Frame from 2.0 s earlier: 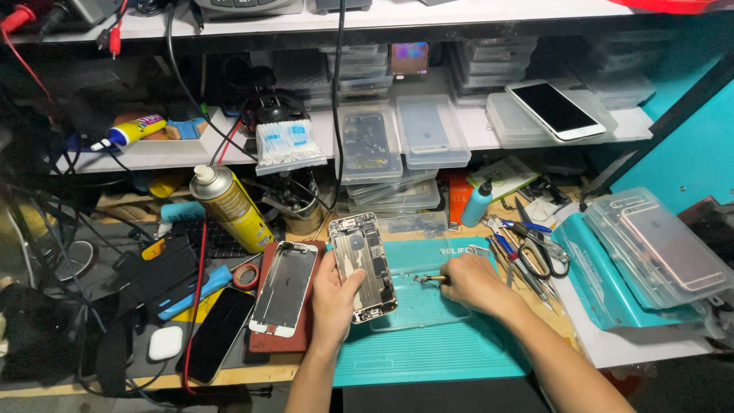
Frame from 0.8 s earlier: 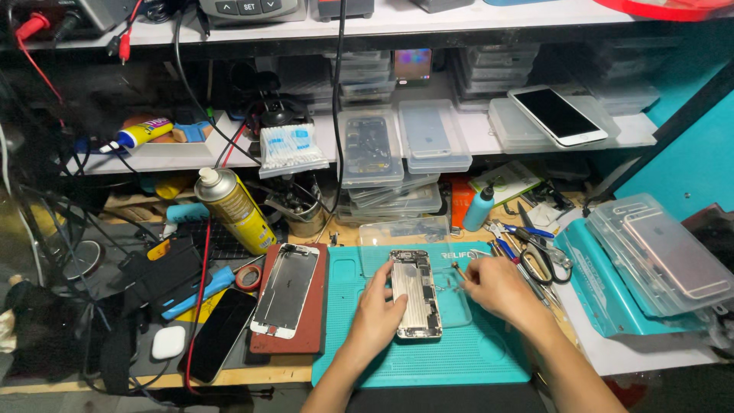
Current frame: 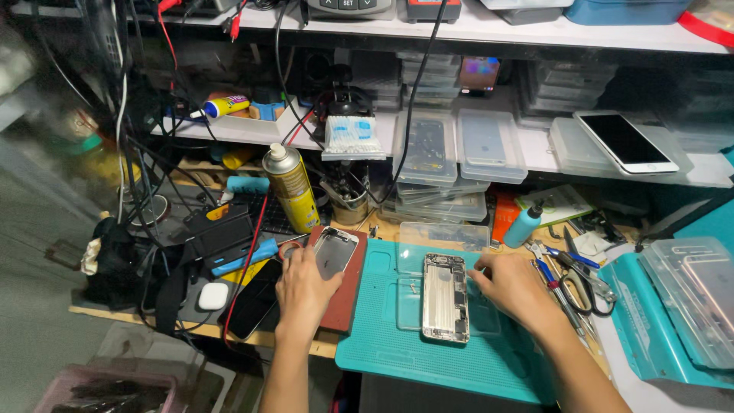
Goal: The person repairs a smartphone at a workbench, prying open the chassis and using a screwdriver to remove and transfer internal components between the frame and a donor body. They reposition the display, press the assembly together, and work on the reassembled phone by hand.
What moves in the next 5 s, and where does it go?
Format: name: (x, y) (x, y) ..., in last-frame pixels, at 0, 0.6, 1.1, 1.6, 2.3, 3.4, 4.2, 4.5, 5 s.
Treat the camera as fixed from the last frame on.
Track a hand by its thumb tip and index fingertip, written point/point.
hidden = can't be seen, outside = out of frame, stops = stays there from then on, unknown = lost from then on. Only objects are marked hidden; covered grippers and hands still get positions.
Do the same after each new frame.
white phone display assembly: (327, 262) (394, 273) (474, 242) (475, 230) (456, 217) (452, 211) (457, 226) (455, 223) (451, 220)
left hand: (340, 276)/(312, 253) (410, 288)/(372, 229) (453, 263)/(454, 247) (471, 243)/(469, 232) (455, 236)/(456, 234) (450, 237)/(454, 230) (454, 242)/(451, 237) (452, 238)/(451, 231) (447, 238)/(445, 235)
right hand: (472, 274)/(481, 271) (435, 282)/(428, 284) (501, 243)/(505, 231) (493, 242)/(490, 237) (489, 260)/(483, 248) (473, 265)/(471, 247) (474, 266)/(467, 252) stops

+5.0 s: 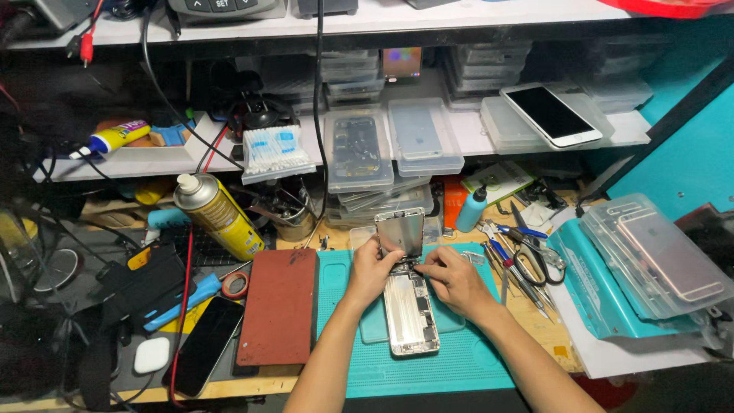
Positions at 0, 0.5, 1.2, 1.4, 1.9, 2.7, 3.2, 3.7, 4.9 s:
open smartphone chassis: (409, 313) (409, 313) (409, 313) (409, 313) (408, 307) (409, 304) (409, 304) (411, 307) (427, 320)
white phone display assembly: (400, 233) (399, 234) (398, 235) (400, 235) (400, 233) (398, 234) (397, 232) (396, 230) (412, 242)
right hand: (432, 278)/(418, 267) (423, 277)/(409, 263) (418, 275)/(408, 264) (417, 273)/(409, 262) (417, 275)/(408, 262) (423, 277)/(409, 262) (421, 279)/(410, 264) (416, 273)/(413, 266) (434, 273)/(428, 264)

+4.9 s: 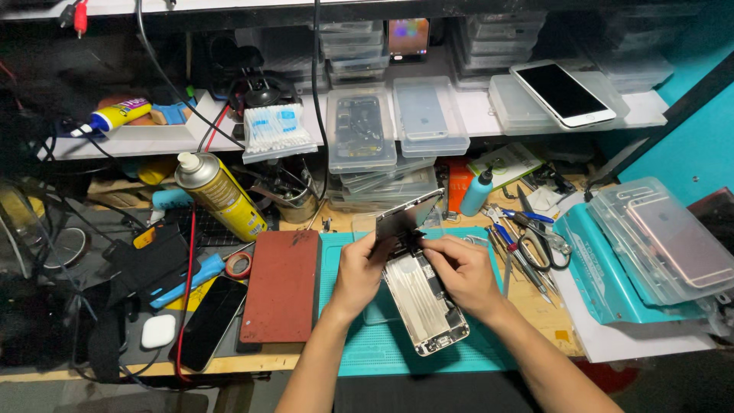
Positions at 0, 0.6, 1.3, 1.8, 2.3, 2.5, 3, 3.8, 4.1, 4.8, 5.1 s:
white phone display assembly: (407, 221) (405, 217) (407, 226) (404, 210) (422, 243) (415, 238) (421, 253) (424, 250) (417, 242) (400, 235) (405, 238)
left hand: (392, 242)/(396, 231) (392, 245)/(396, 234) (389, 247)/(393, 240) (383, 243)/(386, 236) (379, 254)/(392, 239) (382, 254)/(390, 239) (383, 257)/(391, 241) (384, 254)/(397, 237) (384, 247)/(393, 235) (381, 249)/(387, 242) (378, 249)/(389, 237)
right hand: (429, 252)/(423, 243) (424, 248)/(414, 247) (421, 246)/(410, 246) (411, 246)/(403, 248) (420, 243)/(407, 246) (419, 243)/(404, 249) (423, 246)/(416, 240) (423, 242)/(408, 236) (414, 245)/(403, 239) (410, 247)/(397, 243) (412, 248)/(398, 245)

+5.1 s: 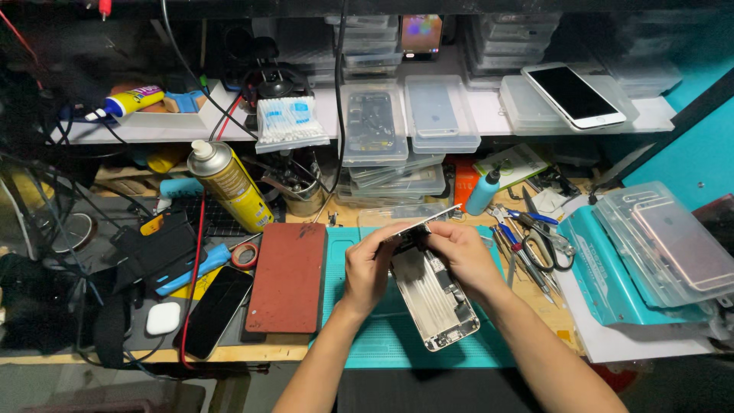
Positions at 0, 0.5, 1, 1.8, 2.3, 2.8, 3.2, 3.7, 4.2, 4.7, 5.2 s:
open smartphone chassis: (434, 296) (430, 298) (429, 297) (430, 300) (430, 299) (427, 300) (429, 301) (433, 303) (428, 302) (412, 296) (424, 299)
white phone display assembly: (420, 227) (430, 241) (411, 225) (433, 241) (427, 229) (412, 221) (423, 229) (430, 238) (406, 221) (368, 200) (428, 226)
left hand: (394, 236)/(405, 225) (393, 241)/(405, 227) (390, 238)/(395, 226) (386, 245)/(404, 228) (392, 240)/(400, 227) (386, 240)/(392, 225) (390, 241)/(398, 227) (392, 242)/(402, 228) (389, 240)/(395, 228) (381, 234)/(387, 229) (391, 232)/(399, 223)

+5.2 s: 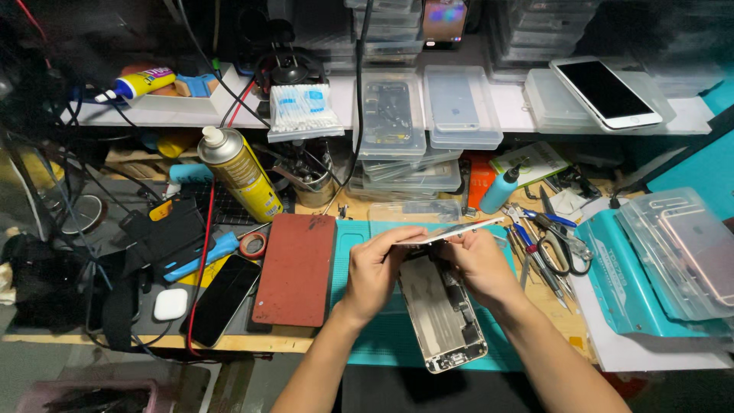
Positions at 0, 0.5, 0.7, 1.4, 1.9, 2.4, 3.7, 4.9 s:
white phone display assembly: (447, 233) (418, 209) (414, 204) (440, 232) (419, 218) (426, 224) (454, 256) (445, 246)
left hand: (409, 240)/(418, 230) (402, 240)/(406, 228) (402, 238)/(407, 226) (402, 247)/(411, 232) (399, 245)/(402, 234) (400, 244)/(405, 238) (393, 257)/(411, 237) (400, 251)/(413, 235)
right hand: (436, 247)/(425, 244) (447, 242)/(431, 246) (444, 237)/(428, 245) (444, 242)/(426, 244) (435, 245)/(424, 251) (437, 246)/(425, 249) (451, 252)/(443, 245) (442, 247)/(433, 246)

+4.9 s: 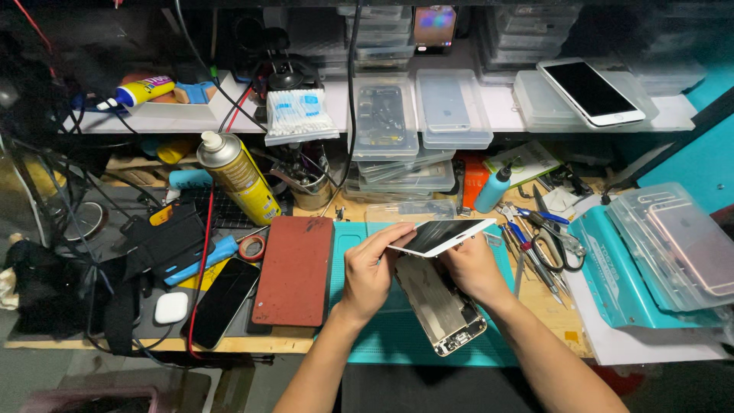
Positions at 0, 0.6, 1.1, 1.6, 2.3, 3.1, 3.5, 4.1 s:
white phone display assembly: (439, 236) (435, 234) (437, 235) (407, 203) (421, 215) (423, 216) (419, 213) (414, 195)

